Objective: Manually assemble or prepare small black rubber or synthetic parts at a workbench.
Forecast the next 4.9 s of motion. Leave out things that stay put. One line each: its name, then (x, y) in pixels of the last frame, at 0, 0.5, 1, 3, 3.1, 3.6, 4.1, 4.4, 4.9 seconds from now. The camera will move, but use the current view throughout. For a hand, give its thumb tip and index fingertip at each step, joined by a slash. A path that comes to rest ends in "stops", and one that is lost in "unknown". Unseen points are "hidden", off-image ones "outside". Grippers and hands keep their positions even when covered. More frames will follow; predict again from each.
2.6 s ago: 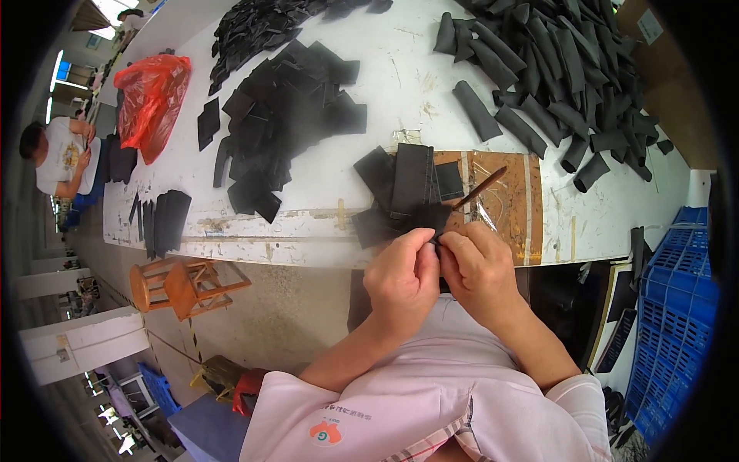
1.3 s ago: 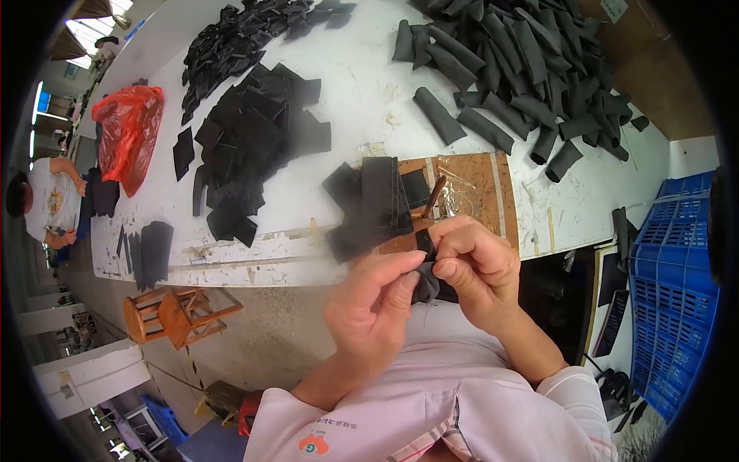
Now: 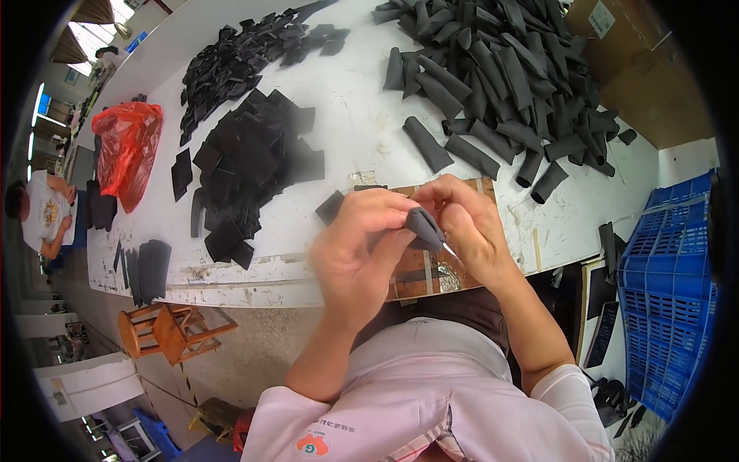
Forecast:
black fabric sleeve: (424, 228) (416, 227) (404, 232) hidden hidden hidden hidden hidden hidden
black fabric sleeve: hidden hidden hidden (407, 275) (404, 267) (403, 257) (389, 273) (403, 301) (413, 276)
left hand: (414, 239)/(405, 213) (435, 230)/(427, 212) (359, 234)/(383, 218) (387, 270)/(385, 268) (390, 273)/(386, 271) (395, 265)/(385, 256) (368, 265)/(365, 250) (392, 316)/(399, 265) (409, 277)/(392, 265)
right hand: (421, 216)/(423, 211) (413, 249)/(428, 234) (413, 247)/(438, 238) (429, 280)/(432, 273) (414, 291)/(425, 275) (418, 271)/(418, 258) (403, 267)/(403, 278) (414, 275)/(415, 283) (424, 272)/(436, 277)

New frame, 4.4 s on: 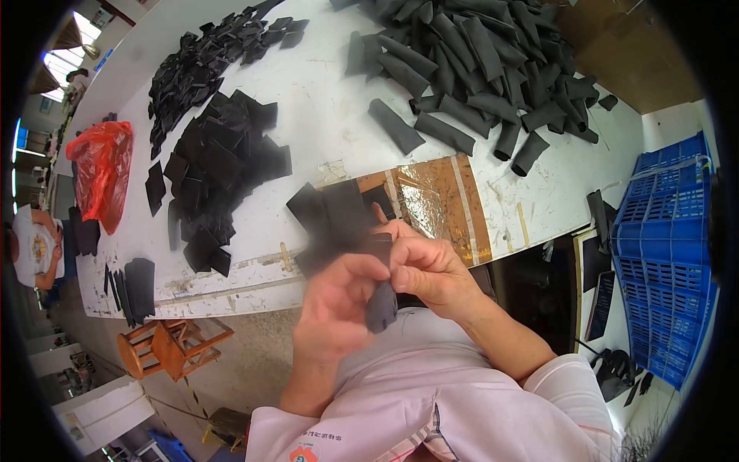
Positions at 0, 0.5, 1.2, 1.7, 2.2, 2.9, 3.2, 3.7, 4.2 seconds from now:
black fabric sleeve: (380, 295) (386, 267) (373, 210) (381, 218) (376, 222) (403, 215) (404, 222) (367, 221) (355, 216)
left hand: (370, 311)/(372, 257) (380, 269)/(363, 258) (344, 199)/(361, 174) (352, 213)/(352, 191) (359, 233)/(356, 208) (388, 221)/(384, 194) (372, 226)/(378, 207) (314, 225)/(331, 204) (306, 207)/(314, 200)
right hand: (389, 265)/(392, 274) (397, 262)/(411, 266) (384, 184)/(392, 215) (385, 191)/(391, 209) (402, 235)/(411, 224) (389, 236)/(402, 221) (397, 243)/(411, 220) (392, 246)/(416, 229) (386, 229)/(424, 218)

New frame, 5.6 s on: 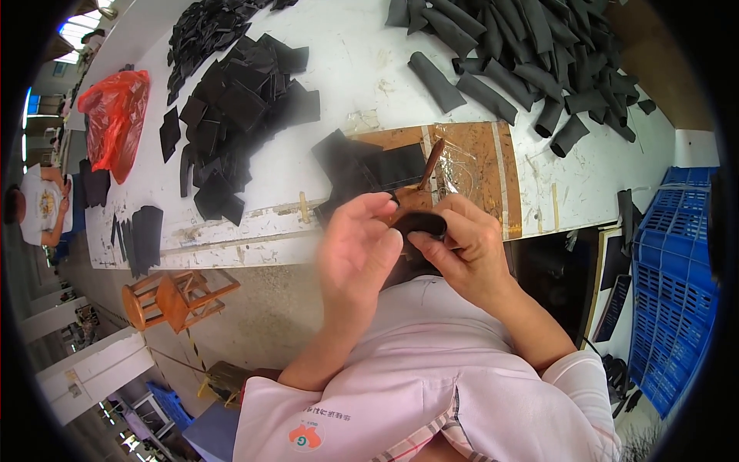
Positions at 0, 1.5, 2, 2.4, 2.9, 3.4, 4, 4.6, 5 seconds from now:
black fabric sleeve: (418, 224) (403, 217) (404, 207) (396, 213) (419, 227) (404, 251) (436, 177) (414, 165) (434, 168)
left hand: (398, 234)/(392, 213) (386, 227)/(385, 217) (395, 231)/(385, 211) (385, 227)/(384, 209) (420, 239)/(410, 204) (380, 209)/(422, 145) (420, 178)/(404, 133) (431, 182)/(417, 140) (458, 177)/(448, 148)
right hand: (423, 246)/(430, 232) (412, 247)/(426, 218) (419, 229)/(421, 212) (412, 230)/(412, 239) (433, 226)/(436, 227) (448, 134)/(448, 173) (431, 153)/(438, 178) (432, 193)/(452, 185) (433, 189)/(437, 176)

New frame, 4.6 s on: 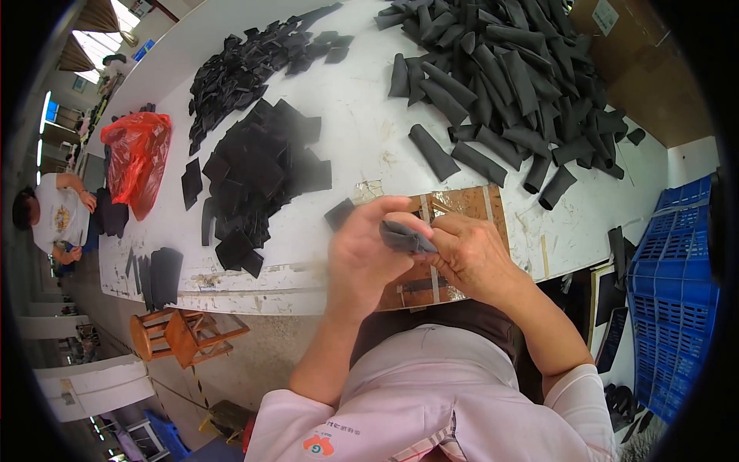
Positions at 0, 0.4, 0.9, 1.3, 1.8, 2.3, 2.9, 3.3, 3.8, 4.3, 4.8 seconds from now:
black fabric sleeve: (406, 238) (424, 239) (436, 248) (392, 248) (395, 253) hidden hidden hidden hidden hidden hidden
black fabric sleeve: (405, 229) (405, 229) (405, 229) (405, 229) (405, 229) (403, 230) (401, 286) (417, 282) (403, 265) (388, 249) (410, 301)
left hand: (417, 256)/(407, 221) (441, 248)/(432, 227) (426, 249)/(419, 230) (355, 250)/(363, 238) (366, 237)/(372, 231) (391, 227)/(388, 219) (389, 283)/(378, 265) (406, 300)/(397, 288) (402, 291)/(401, 288) (387, 294)/(375, 266) (391, 313)/(389, 277)
right hand: (425, 258)/(441, 251) (426, 254)/(429, 243) (419, 264)/(422, 248) (420, 259)/(434, 248) (412, 267)/(436, 263) (472, 216)/(462, 238) (401, 300)/(408, 284) (427, 291)/(432, 285) (415, 296)/(421, 283) (404, 287)/(408, 292) (411, 282)/(414, 291)

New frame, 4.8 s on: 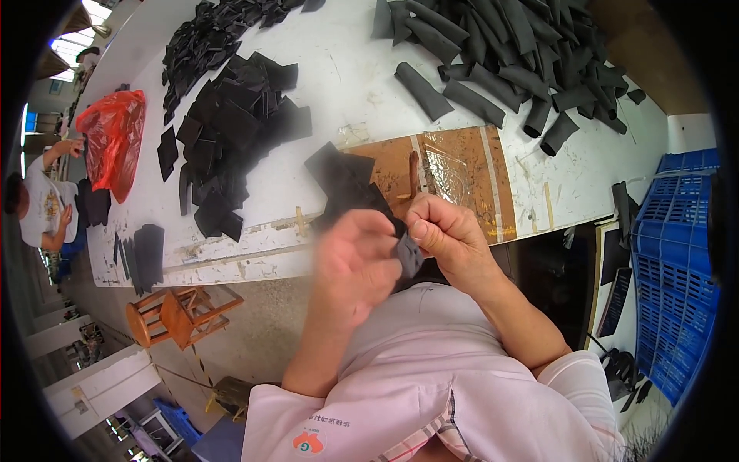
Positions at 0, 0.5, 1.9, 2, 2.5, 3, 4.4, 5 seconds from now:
black fabric sleeve: (408, 252) (404, 232) (414, 197) (405, 189) (387, 185) (420, 175) (389, 195) (436, 100)
black fabric sleeve: hidden hidden (329, 149) (329, 149) (329, 149) (329, 149) (329, 149) (332, 174)
left hand: (387, 266)/(382, 224) (400, 235)/(387, 224) (411, 206)/(396, 163) (397, 197)/(379, 158) (357, 182)/(368, 164) (447, 174)/(440, 178) (333, 186)/(354, 178) (316, 161)/(305, 159)
right hand: (408, 228)/(412, 240) (413, 241)/(427, 232) (416, 162)/(419, 183) (412, 160)/(413, 181) (408, 212)/(431, 189) (410, 193)/(417, 185) (415, 207)/(438, 198) (450, 155)/(441, 167)

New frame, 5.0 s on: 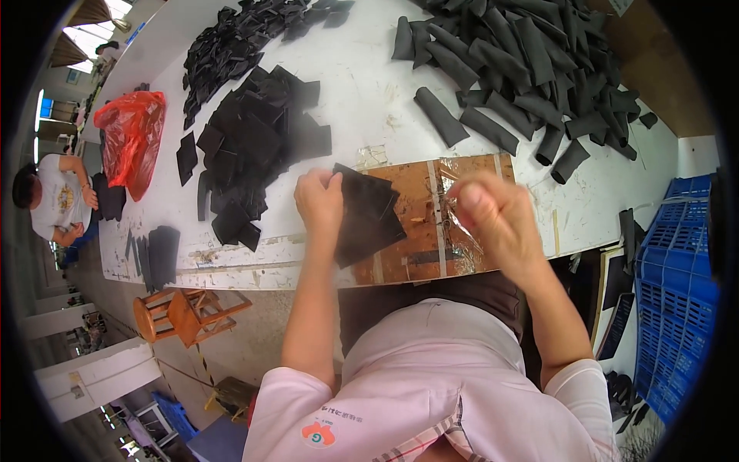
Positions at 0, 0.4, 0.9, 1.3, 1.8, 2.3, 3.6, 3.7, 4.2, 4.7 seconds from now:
black fabric sleeve: (454, 129) (475, 87) stops
black fabric sleeve: (350, 191) (419, 253) (414, 253) (401, 243) (411, 223) (412, 263) (420, 211) (411, 197) (454, 239) (442, 220)
left hand: (336, 177)/(325, 174) (396, 243)/(403, 235) (385, 255)/(389, 248) (410, 265)/(407, 262) (399, 272)/(394, 241) (389, 273)/(385, 235) (387, 187)/(412, 159) (375, 180)/(403, 147) (439, 235)/(417, 184) (420, 221)/(421, 201)
right hand: (464, 188)/(456, 196) (403, 265)/(417, 251) (434, 260)/(432, 251) (412, 272)/(416, 248) (414, 258)/(416, 255) (419, 252)/(419, 266) (436, 175)/(439, 209) (427, 169)/(436, 206) (435, 194)/(439, 215) (434, 221)/(445, 187)

